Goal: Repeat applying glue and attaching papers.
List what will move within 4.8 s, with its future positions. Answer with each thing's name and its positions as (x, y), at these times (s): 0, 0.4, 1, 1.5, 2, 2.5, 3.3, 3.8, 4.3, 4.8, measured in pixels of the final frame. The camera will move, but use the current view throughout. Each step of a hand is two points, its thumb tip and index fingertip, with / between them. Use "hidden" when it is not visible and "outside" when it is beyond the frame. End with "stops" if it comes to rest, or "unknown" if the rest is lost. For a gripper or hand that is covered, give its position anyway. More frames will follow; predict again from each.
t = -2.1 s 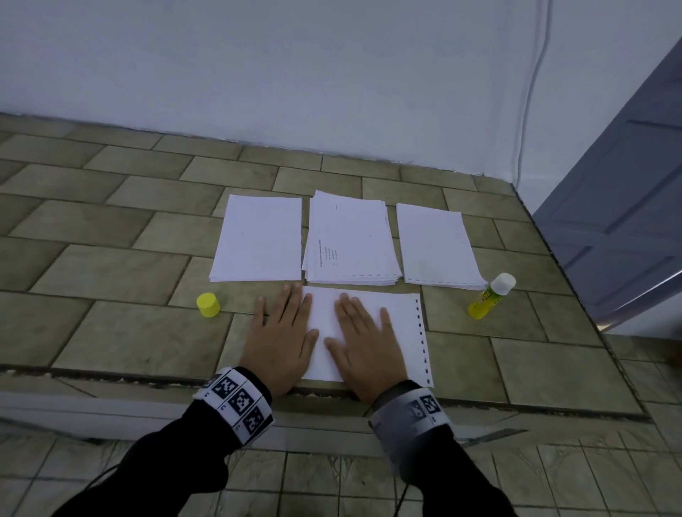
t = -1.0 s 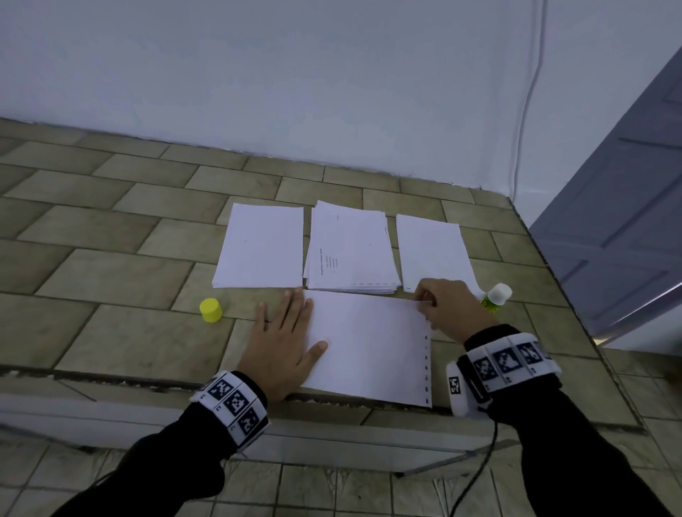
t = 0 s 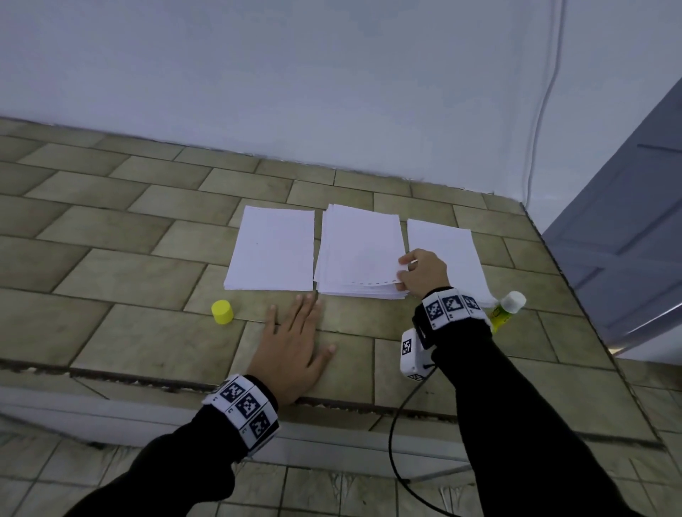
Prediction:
yellow glue stick: (505, 311) (505, 311) (502, 314) (474, 312) (474, 313) (475, 312) (470, 316) (453, 312) (369, 285) (329, 280)
white perforated paper sheet: (273, 248) (273, 248) (273, 248) (275, 247) (279, 194) (390, 330) (383, 345) (373, 352) stops
left hand: (332, 343)/(319, 301) (332, 343)/(319, 301) (302, 267)/(280, 249) (304, 271)/(288, 258) (282, 196)/(263, 221) (356, 369)/(365, 346) (334, 359)/(329, 317) (336, 362)/(323, 321) (332, 363)/(321, 311) (332, 363)/(320, 308)
right hand: (403, 271)/(402, 263) (396, 273)/(401, 263) (473, 309)/(504, 307) (467, 312)/(478, 305) (469, 312)/(479, 303) (468, 313)/(479, 302) (464, 324)/(474, 306) (441, 317)/(445, 297) (357, 298)/(365, 285) (320, 292)/(329, 276)

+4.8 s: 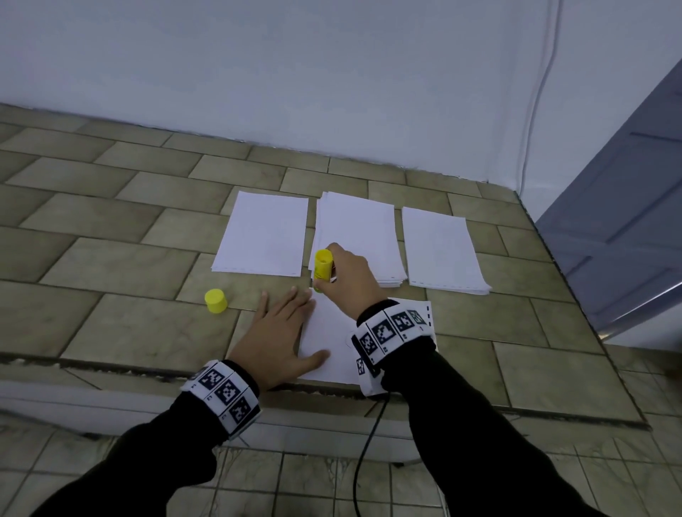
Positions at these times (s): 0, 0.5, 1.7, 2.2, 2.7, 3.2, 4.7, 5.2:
yellow glue stick: (323, 268) (355, 273) (325, 304) (401, 307) (407, 314) (328, 339) (321, 339) (326, 276)
left hand: (328, 350)/(314, 296) (332, 355)/(313, 297) (333, 356)/(317, 295) (330, 356)/(313, 296) (311, 328)/(314, 300) (311, 327)/(313, 301) (335, 367)/(317, 304) (338, 370)/(313, 291)
right hand: (314, 280)/(323, 264) (348, 286)/(359, 274) (312, 316)/(320, 306) (395, 308)/(402, 320) (391, 324)/(398, 321) (320, 354)/(324, 339) (311, 354)/(316, 339) (319, 292)/(329, 281)

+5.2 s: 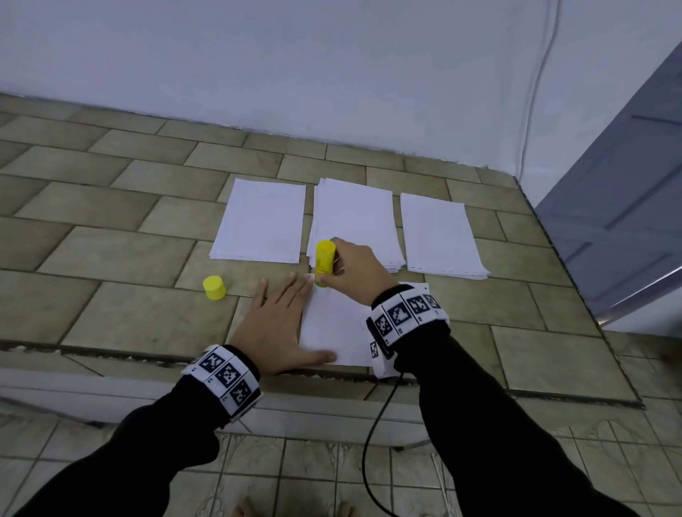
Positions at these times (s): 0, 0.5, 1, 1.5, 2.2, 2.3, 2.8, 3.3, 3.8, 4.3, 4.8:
yellow glue stick: (324, 261) (366, 313) (374, 301) (380, 272) (434, 313) (431, 296) (437, 275) (481, 286) (499, 280) stops
white perforated paper sheet: (440, 235) (440, 235) (440, 235) (440, 235) (440, 235) (440, 235) (440, 235) (440, 235) (440, 235) (440, 235) (426, 224)
left hand: (336, 354)/(311, 277) (335, 351)/(314, 285) (336, 353)/(314, 282) (335, 352)/(311, 283) (337, 350)/(310, 282) (335, 350)/(310, 282) (336, 352)/(310, 282) (335, 352)/(310, 283) (333, 339)/(311, 282) (335, 348)/(314, 280) (333, 343)/(313, 281)
right hand: (317, 277)/(327, 266) (356, 329)/(363, 323) (361, 314)/(367, 312) (370, 289)/(378, 281) (414, 332)/(415, 317) (415, 313)/(416, 302) (423, 285)/(432, 262) (470, 291)/(486, 279) (463, 301)/(480, 322) (412, 260)/(435, 255) (441, 224)/(452, 222)

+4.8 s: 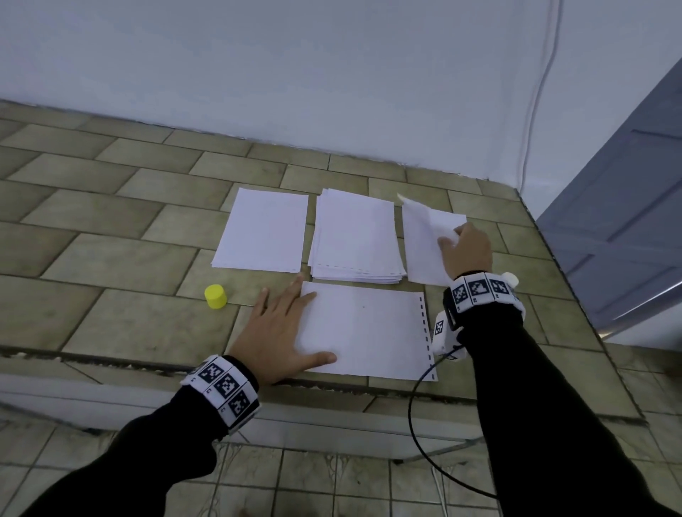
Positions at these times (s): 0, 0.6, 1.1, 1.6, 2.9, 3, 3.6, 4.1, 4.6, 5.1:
white perforated paper sheet: (428, 237) (364, 295) (368, 299) (365, 326) (364, 328) stops
left hand: (334, 354)/(315, 291) (296, 275)/(302, 277) (310, 314)/(319, 301) (310, 324)/(316, 316) (311, 336)/(314, 323) (311, 337)/(315, 324) (311, 339)/(314, 326) (333, 317)/(325, 287) (328, 324)/(317, 298) (330, 323)/(315, 294)
right hand: (443, 236)/(455, 234) (412, 319)/(408, 299) (439, 331)/(426, 311) (419, 343)/(421, 327) (421, 352)/(419, 329) (422, 351)/(419, 329) (421, 352)/(419, 330) (422, 348)/(416, 327) (338, 328)/(347, 301) (403, 322)/(418, 299)

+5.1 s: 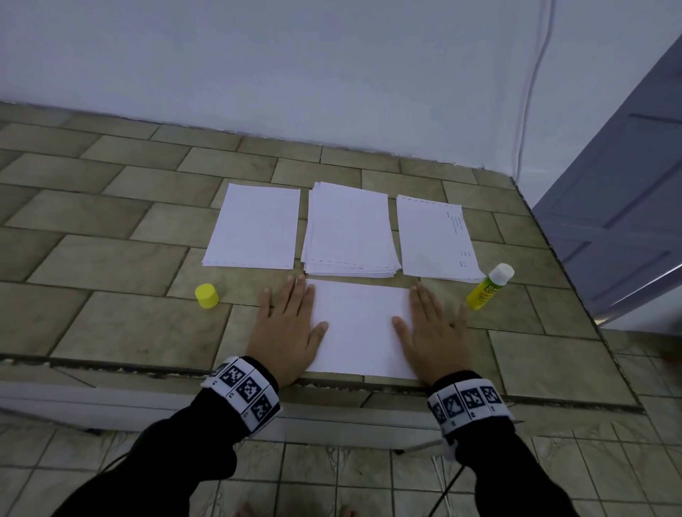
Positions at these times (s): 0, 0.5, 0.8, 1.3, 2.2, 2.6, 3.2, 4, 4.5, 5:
white perforated paper sheet: (359, 328) (359, 328) (359, 328) (359, 328) (359, 328) (359, 328) (359, 328) (393, 238) (349, 226) (350, 229)
left hand: (324, 319)/(308, 290) (326, 322)/(310, 293) (324, 321)/(310, 292) (325, 321)/(309, 291) (319, 319)/(305, 291) (319, 320)/(306, 290) (329, 318)/(305, 288) (340, 328)/(306, 285) (338, 326)/(310, 285) (334, 325)/(309, 283)
right hand: (398, 316)/(413, 292) (345, 320)/(351, 285) (359, 312)/(366, 282) (388, 314)/(391, 286) (384, 333)/(393, 293) (385, 323)/(395, 287) (399, 306)/(402, 279) (474, 234)/(469, 231) (387, 246)/(390, 240) (379, 255)/(390, 248)

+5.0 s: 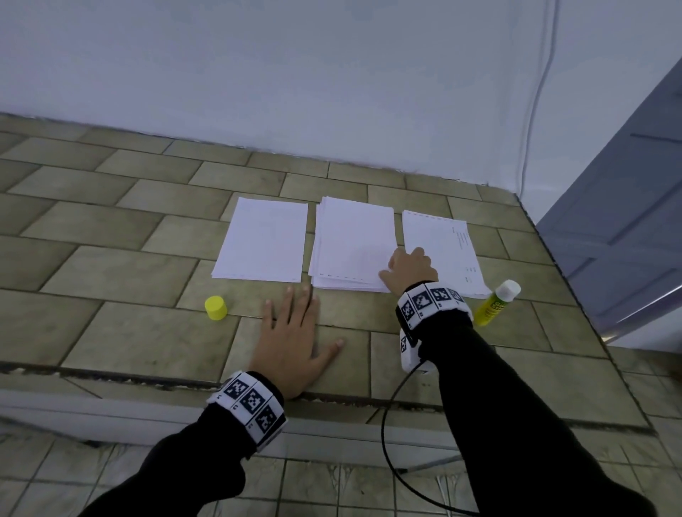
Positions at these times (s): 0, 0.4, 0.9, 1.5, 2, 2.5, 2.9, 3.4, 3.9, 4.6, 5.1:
yellow glue stick: (496, 303) (496, 303) (477, 303) (472, 302) (472, 302) (470, 306) (441, 298) (395, 293) (331, 282) (394, 288) (390, 291)
white perforated paper sheet: (262, 239) (262, 239) (262, 239) (267, 234) (298, 194) (369, 336) (361, 349) stops
left hand: (341, 338)/(315, 296) (335, 329)/(320, 304) (298, 248)/(276, 236) (288, 248)/(271, 256) (303, 202)/(296, 192) (327, 382)/(351, 356) (333, 376)/(331, 348) (327, 353)/(315, 304) (332, 355)/(305, 301) (329, 356)/(302, 302) (329, 366)/(303, 300)
right hand: (385, 268)/(395, 261) (477, 264)/(524, 241) (468, 302)/(484, 292) (464, 304)/(480, 292) (464, 304)/(479, 293) (462, 313)/(474, 294) (433, 303)/(437, 286) (388, 296)/(395, 276) (319, 295)/(330, 287) (387, 297)/(398, 293) (373, 297)/(384, 287)

